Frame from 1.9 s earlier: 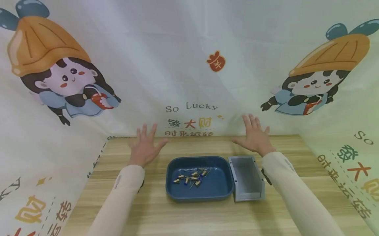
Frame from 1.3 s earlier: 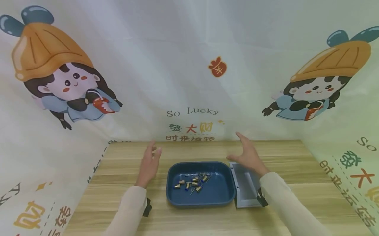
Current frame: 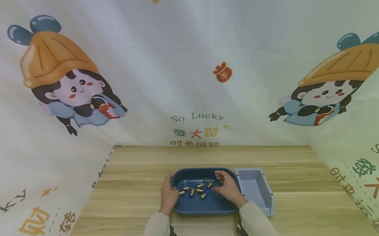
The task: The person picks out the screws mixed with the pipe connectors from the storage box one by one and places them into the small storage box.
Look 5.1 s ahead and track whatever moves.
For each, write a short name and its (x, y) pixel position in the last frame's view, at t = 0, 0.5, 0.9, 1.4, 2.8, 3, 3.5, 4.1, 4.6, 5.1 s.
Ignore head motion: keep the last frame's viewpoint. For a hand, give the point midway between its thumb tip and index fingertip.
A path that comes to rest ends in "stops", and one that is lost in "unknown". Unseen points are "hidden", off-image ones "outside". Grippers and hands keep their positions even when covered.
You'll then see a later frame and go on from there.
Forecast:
thin silver screw: hidden (210, 190) (210, 190) (212, 190) (208, 183) (210, 182) (229, 175) (240, 176) (242, 181) (244, 186)
right hand: (207, 176) (211, 179) (211, 181) (209, 183) (208, 179) (209, 177) (227, 170) (237, 174) (237, 178) (238, 183)

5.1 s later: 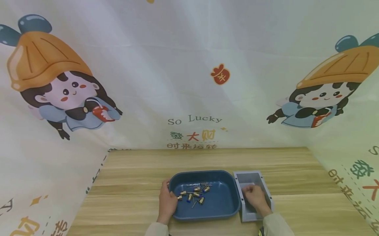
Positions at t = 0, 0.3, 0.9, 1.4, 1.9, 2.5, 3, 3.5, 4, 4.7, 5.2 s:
right hand: (236, 186) (236, 188) (235, 187) (235, 182) (233, 176) (226, 168) (218, 171) (211, 173) (206, 177) (205, 180) (205, 182)

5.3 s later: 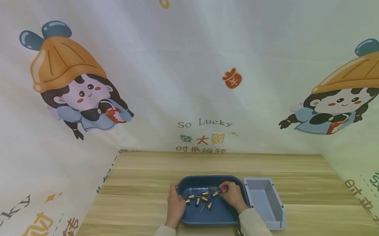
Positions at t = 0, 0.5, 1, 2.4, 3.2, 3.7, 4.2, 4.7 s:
thin silver screw: (216, 191) (216, 190) (217, 191) (220, 187) (232, 180) (244, 182) (250, 186) (251, 190)
right hand: (213, 187) (214, 187) (215, 188) (217, 183) (228, 177) (240, 178) (246, 182) (246, 186)

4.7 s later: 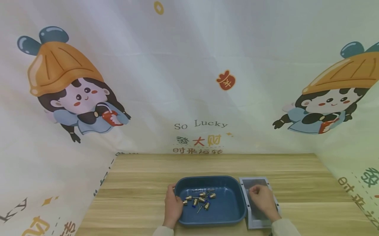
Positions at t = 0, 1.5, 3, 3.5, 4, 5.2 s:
right hand: (242, 186) (241, 192) (234, 170) (226, 173) (216, 178) (209, 183)

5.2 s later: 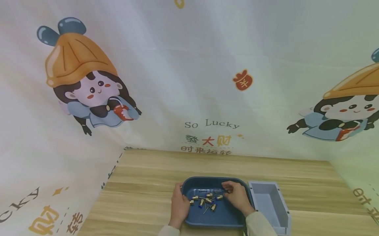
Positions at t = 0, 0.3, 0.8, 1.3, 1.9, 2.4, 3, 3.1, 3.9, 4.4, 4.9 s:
thin silver screw: (217, 192) (217, 192) (217, 192) (217, 192) (218, 193) (219, 193) (219, 190) (219, 190) (235, 183) (250, 185) (255, 187)
right hand: (216, 184) (216, 186) (216, 188) (215, 187) (215, 188) (215, 189) (216, 186) (215, 186) (231, 181) (245, 182) (250, 185)

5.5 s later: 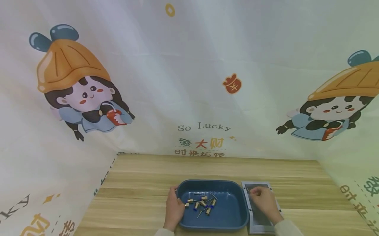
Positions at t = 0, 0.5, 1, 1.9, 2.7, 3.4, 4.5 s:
thin silver screw: (248, 193) (251, 198) hidden hidden hidden (262, 205) (262, 205)
right hand: (242, 189) (243, 194) (242, 197) (243, 191) (237, 181) (220, 183) (211, 192)

